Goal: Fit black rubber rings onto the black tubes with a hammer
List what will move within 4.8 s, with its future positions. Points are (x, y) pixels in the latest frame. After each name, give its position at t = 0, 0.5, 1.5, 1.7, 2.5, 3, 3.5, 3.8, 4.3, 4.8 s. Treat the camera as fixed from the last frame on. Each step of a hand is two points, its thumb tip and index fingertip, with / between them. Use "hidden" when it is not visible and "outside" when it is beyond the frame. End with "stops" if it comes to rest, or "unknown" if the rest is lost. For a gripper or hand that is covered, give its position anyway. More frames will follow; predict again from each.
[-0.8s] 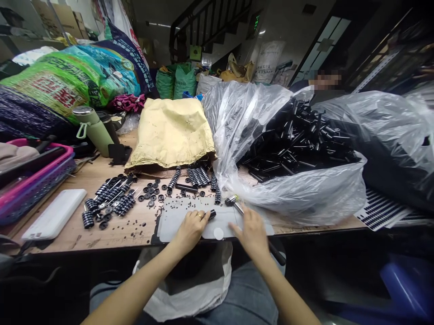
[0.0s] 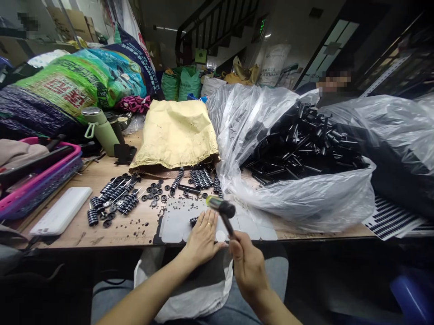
black-handled hammer: (237, 246) (224, 238) (264, 231) (264, 231) (264, 231) (264, 231) (264, 231) (264, 231) (264, 232) (244, 237)
black tube: (189, 190) (189, 190) hidden hidden (210, 220) (209, 223) (199, 220) (198, 223) (203, 221) (203, 219)
strip of black rubber rings: (177, 181) (177, 181) (177, 181) (177, 181) (181, 193) (183, 202) (194, 220) (195, 224) hidden hidden
left hand: (224, 241)/(219, 217) (215, 228)/(218, 212) (192, 196)/(197, 194) (191, 195)/(196, 196) (190, 178)/(189, 172) (189, 182)/(193, 181) (202, 198)/(205, 202) (203, 201)/(207, 207) (199, 224)/(207, 216) (198, 224)/(206, 216)
right hand: (235, 241)/(228, 241) (220, 236)/(221, 243) (209, 211)/(208, 197) (207, 212)/(206, 197) (204, 234)/(213, 202) (203, 241)/(213, 202) (193, 245)/(201, 197) (196, 243)/(202, 200) (248, 226)/(254, 223) (240, 236)/(239, 241)

